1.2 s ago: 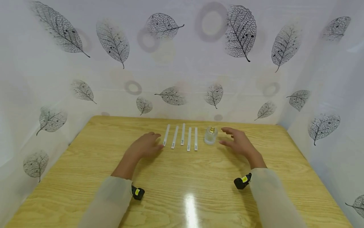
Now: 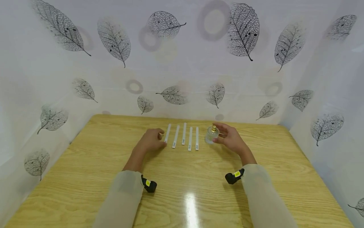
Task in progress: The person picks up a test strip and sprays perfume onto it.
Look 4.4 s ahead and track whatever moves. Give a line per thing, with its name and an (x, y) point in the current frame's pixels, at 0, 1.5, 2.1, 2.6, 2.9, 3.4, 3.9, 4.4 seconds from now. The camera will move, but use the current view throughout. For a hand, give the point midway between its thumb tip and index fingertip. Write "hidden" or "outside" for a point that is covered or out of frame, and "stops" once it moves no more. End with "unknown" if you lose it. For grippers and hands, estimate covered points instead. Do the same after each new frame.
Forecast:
glass perfume bottle with gold nozzle: (212, 135) (212, 135) (215, 129) (218, 125) (220, 123) stops
right hand: (213, 132) (211, 131) (214, 126) (216, 120) (218, 117) (214, 119) (218, 119) (215, 122)

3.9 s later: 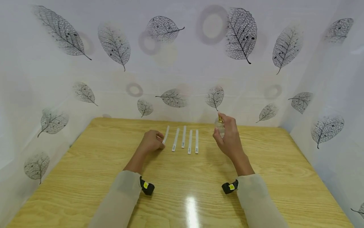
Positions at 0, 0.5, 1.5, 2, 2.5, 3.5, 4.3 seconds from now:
glass perfume bottle with gold nozzle: (221, 127) (220, 128) (218, 131) (218, 131) (217, 132) (215, 133) (214, 133)
white paper test strip: (166, 135) (168, 133) (186, 131) (189, 133) (192, 133) (200, 134) (201, 134)
left hand: (164, 143) (164, 139) (181, 141) (184, 144) (186, 145) (193, 148) (193, 147)
right hand: (217, 122) (214, 124) (214, 127) (214, 127) (213, 128) stops

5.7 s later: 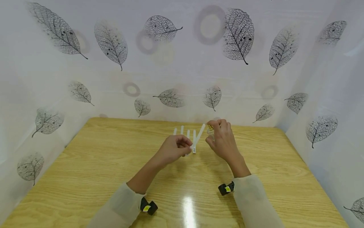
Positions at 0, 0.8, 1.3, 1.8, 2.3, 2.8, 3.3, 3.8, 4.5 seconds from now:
white paper test strip: (199, 134) (195, 133) (184, 131) (169, 132) (163, 132) (162, 132) (161, 132) (161, 133) (163, 128)
left hand: (191, 148) (188, 146) (179, 142) (165, 139) (160, 138) (159, 138) (157, 139) (157, 138) (165, 144)

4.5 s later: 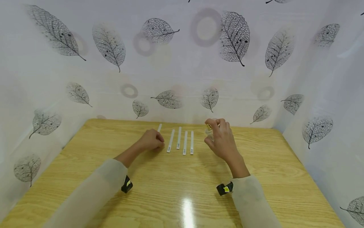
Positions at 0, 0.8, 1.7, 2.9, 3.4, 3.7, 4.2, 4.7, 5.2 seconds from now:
white paper test strip: (171, 141) (171, 141) (171, 139) (175, 132) (179, 132) (184, 132) (193, 134) stops
left hand: (163, 145) (169, 150) (169, 149) (172, 139) (176, 139) (180, 139) (187, 143) (190, 147) (191, 148)

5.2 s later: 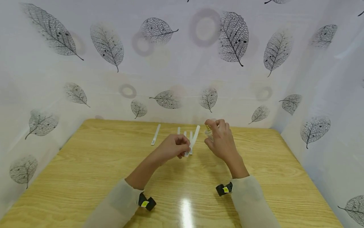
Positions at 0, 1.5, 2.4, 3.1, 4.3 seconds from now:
white paper test strip: (195, 137) (195, 139) (196, 139) (195, 138) (167, 138)
left hand: (190, 149) (191, 151) (191, 150) (190, 149) (165, 143)

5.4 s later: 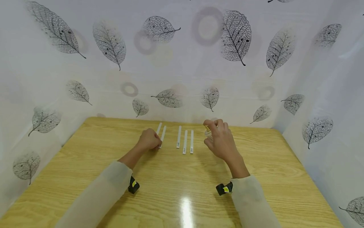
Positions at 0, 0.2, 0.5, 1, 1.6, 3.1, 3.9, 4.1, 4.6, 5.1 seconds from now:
white paper test strip: (179, 137) (179, 137) (179, 137) (179, 137) (179, 137) (181, 133) (192, 129) (195, 130) (195, 133) (200, 139)
left hand: (159, 144) (160, 144) (165, 143) (174, 145) (178, 146) (177, 140) (188, 138) (190, 139) (192, 144) (195, 147)
right hand: (206, 131) (206, 131) (206, 130) (207, 131) (206, 131) (209, 129) (212, 125) (211, 126) (213, 127) (211, 129)

